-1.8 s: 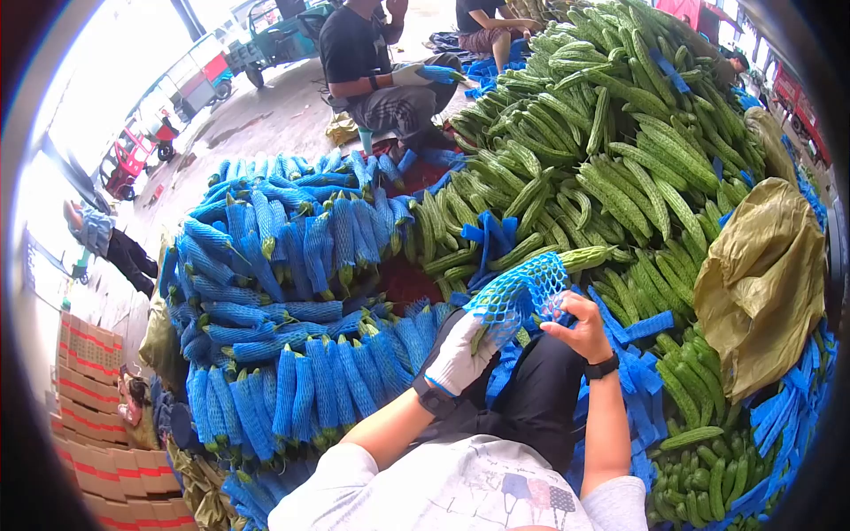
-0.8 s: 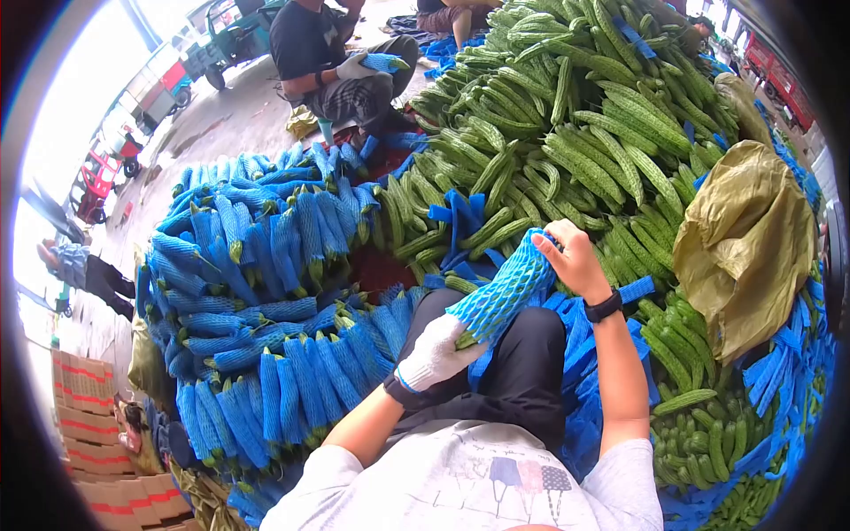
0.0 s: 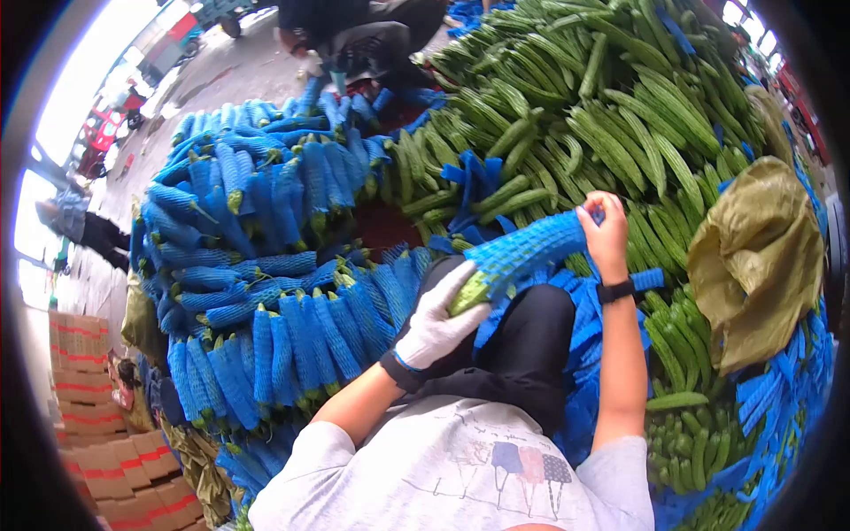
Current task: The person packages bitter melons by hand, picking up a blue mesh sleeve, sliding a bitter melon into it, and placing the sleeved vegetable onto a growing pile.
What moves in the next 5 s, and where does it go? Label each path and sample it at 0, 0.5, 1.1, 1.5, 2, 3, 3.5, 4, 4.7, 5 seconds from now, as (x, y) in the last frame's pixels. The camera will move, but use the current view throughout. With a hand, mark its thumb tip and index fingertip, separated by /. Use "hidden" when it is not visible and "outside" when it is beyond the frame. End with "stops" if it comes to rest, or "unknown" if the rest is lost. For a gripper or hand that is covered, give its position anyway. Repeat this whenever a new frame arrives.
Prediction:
green bitter melon: (521, 255) (454, 222) (458, 194) (377, 224) (218, 371) hidden hidden hidden hidden hidden
blue mesh sleeve: (526, 251) (454, 223) (450, 180) (365, 226) (221, 375) hidden hidden hidden hidden hidden
blue mesh sleeve: hidden hidden hidden hidden hidden hidden hidden (599, 227) (522, 222) (554, 262)
left hand: (486, 312)/(473, 269) (391, 258)/(411, 252) (337, 236)/(370, 215) (391, 257)/(340, 216) (239, 383)/(220, 386) (317, 451)/(309, 456) (393, 258)/(392, 249) (609, 325)/(622, 268) (561, 283)/(551, 239) (551, 273)/(551, 239)
right hand: (580, 209)/(589, 207) (509, 245)/(503, 194) (460, 191)/(465, 172) (338, 244)/(368, 200) (528, 243)/(521, 232) (597, 292)/(599, 287) (608, 312)/(611, 310) (611, 261)/(601, 257) (542, 287)/(551, 261) (578, 261)/(578, 249)

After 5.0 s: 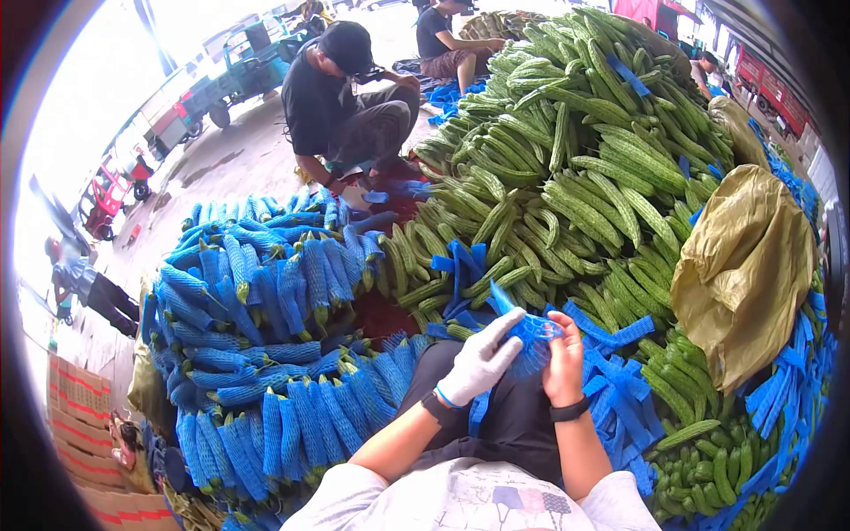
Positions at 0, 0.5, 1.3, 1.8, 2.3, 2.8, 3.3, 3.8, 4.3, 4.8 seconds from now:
blue mesh sleeve: (525, 333) (517, 344) (460, 302) (456, 300) (451, 301) (464, 305) (477, 352) (447, 355) (440, 347) (381, 331)
green bitter melon: (520, 311) (520, 311) (520, 311) (520, 311) (514, 308) (554, 294) (530, 270) (476, 316) (445, 340) (384, 325)
left hand: (520, 343)/(519, 313) (524, 394)/(532, 385) (473, 333)/(477, 323) (473, 280)/(476, 269) (460, 287)/(460, 277) (489, 294)/(493, 280) (500, 341)/(503, 315) (448, 367)/(456, 342) (407, 360)/(420, 351) (389, 385)/(336, 339)
right hand: (548, 329)/(547, 318) (521, 341)/(522, 338) (484, 360)/(481, 350) (534, 320)/(535, 313) (517, 329)/(525, 318) (564, 311)/(553, 313) (521, 321)/(514, 316) (494, 305)/(502, 309) (465, 362)/(451, 318) (372, 352)/(383, 322)

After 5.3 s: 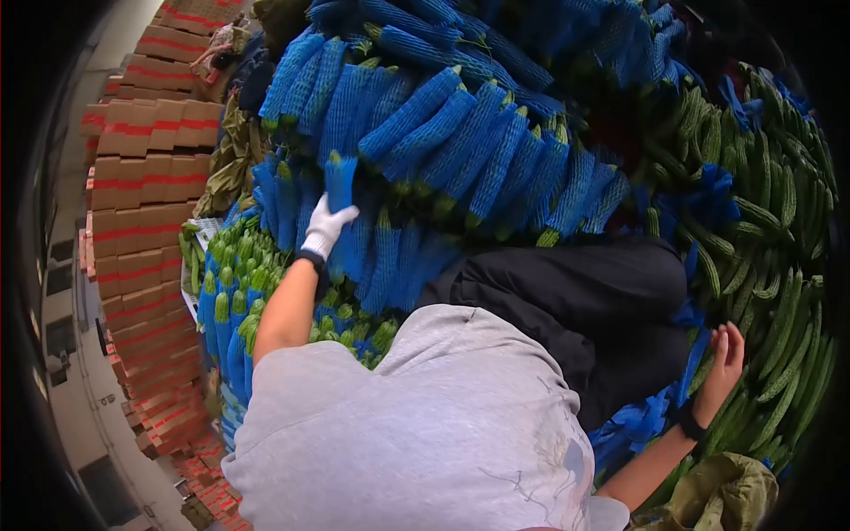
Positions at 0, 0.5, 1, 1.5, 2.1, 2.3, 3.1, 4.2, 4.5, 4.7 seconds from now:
blue mesh sleeve: hidden hidden hidden hidden hidden hidden (733, 413) (755, 354) (753, 370) (749, 303)
left hand: (356, 210)/(345, 197) (375, 254)/(357, 239) (493, 216)/(476, 221) (487, 227)/(468, 224) unknown
right hand: (727, 336)/(729, 323) (703, 381)/(704, 377) (635, 334)/(645, 321) (641, 340)/(653, 333) unknown

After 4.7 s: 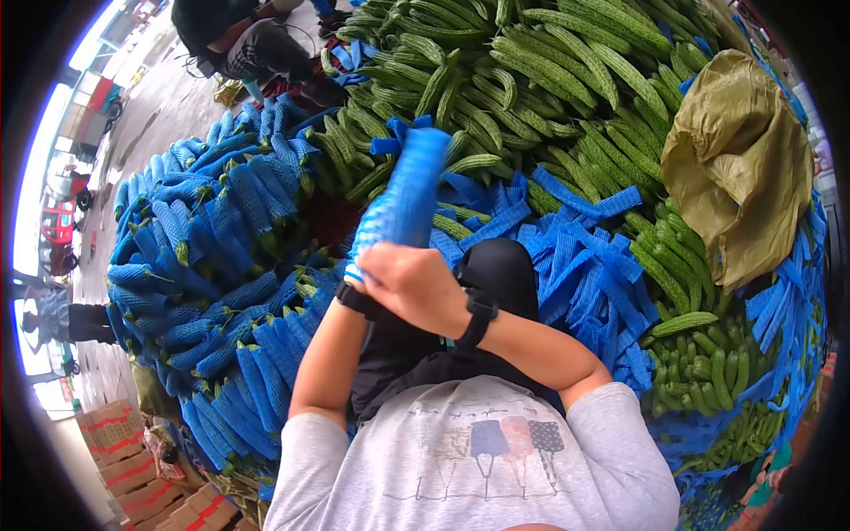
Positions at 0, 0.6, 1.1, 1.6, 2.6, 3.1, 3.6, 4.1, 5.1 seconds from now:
blue mesh sleeve: (402, 202) (374, 191) (342, 209) (389, 257) (362, 302) (358, 224) (341, 210) (259, 448) hidden
green bitter melon: (474, 162) (474, 162) (461, 178) (515, 100) (383, 206) (363, 211) (347, 203) (258, 444) hidden
left hand: (416, 244)/(416, 219) (381, 177)/(376, 160) (344, 198)/(342, 185) (417, 222)/(415, 194) (392, 302)/(380, 261) (339, 288)/(325, 262) (318, 319)/(247, 287) (281, 456)/(268, 449) (315, 205)/(318, 192)
right hand: (366, 279)/(367, 261) (470, 164)/(473, 163) (476, 183)/(480, 173) (496, 158)/(490, 155) (365, 216)/(379, 215) (409, 193)/(442, 129) (336, 253)/(343, 217) outside/(394, 525) (504, 206)/(502, 196)

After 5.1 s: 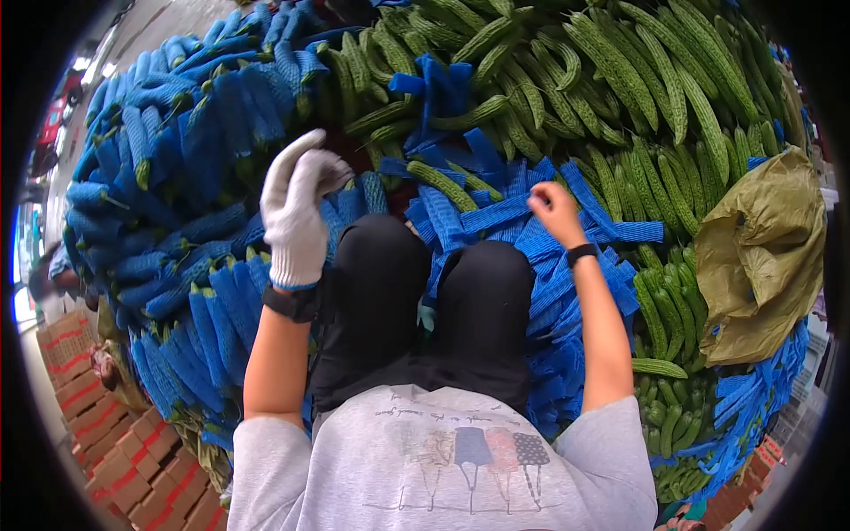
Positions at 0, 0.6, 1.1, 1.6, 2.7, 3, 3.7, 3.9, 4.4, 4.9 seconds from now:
blue mesh sleeve: (498, 212) (497, 212) (531, 173) (403, 243) (452, 144) (427, 142) (398, 134) (395, 131) (425, 136) (471, 216)
green bitter melon: (475, 182) (475, 182) (475, 182) (475, 182) (475, 182) (475, 182) (475, 182) (469, 182) (495, 166) (666, 267)
left hand: (309, 161)/(317, 141) (473, 146)/(477, 138) (539, 217)/(528, 163) (481, 292)/(473, 211) (466, 218)/(470, 202) (457, 158)/(468, 135) (427, 126)/(424, 99) (426, 127)/(422, 99) (465, 106)/(459, 66) (524, 187)/(555, 165)
right hand: (533, 203)/(534, 190) (506, 210)/(502, 206) (553, 197)/(576, 174) (479, 279)/(481, 245) (442, 275)/(460, 244) (450, 247)/(456, 231) (492, 206)/(494, 192) (478, 216)/(491, 200) (504, 175)/(516, 181) (701, 311)/(692, 283)

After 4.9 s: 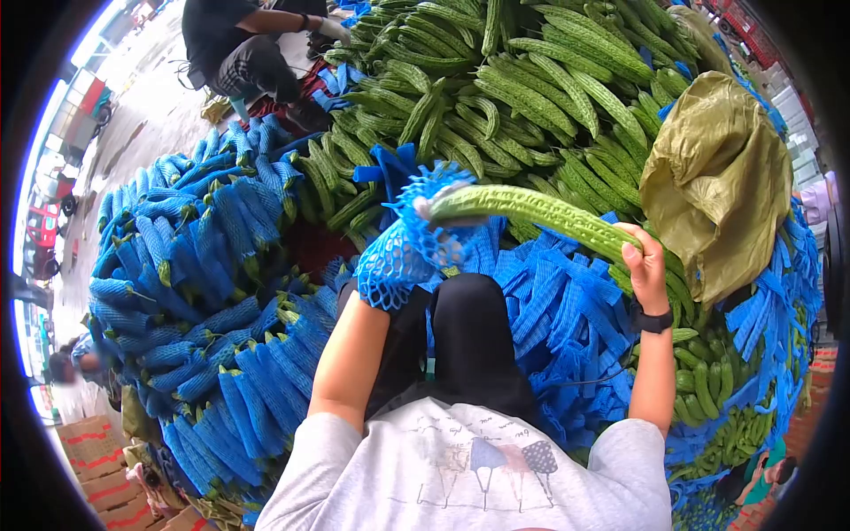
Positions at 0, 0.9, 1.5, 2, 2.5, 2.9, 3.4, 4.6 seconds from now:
blue mesh sleeve: (412, 239) (405, 286) (415, 250) (328, 276) (236, 468) hidden hidden hidden
green bitter melon: (545, 212) (443, 233) (419, 241) (319, 276) (232, 467) hidden hidden hidden
left hand: (430, 205)/(458, 189) (415, 300)/(408, 265) (369, 306)/(369, 286) (285, 334)/(282, 307) (238, 460)/(231, 458) (331, 495)/(305, 502) (292, 440)/(290, 437) (436, 265)/(423, 245)
right hand: (625, 242)/(615, 229) (435, 216)/(448, 208) (475, 221)/(484, 208) (386, 284)/(364, 246) (344, 338)/(323, 319) (455, 234)/(449, 226) (457, 290)/(449, 282) (461, 184)/(473, 162)

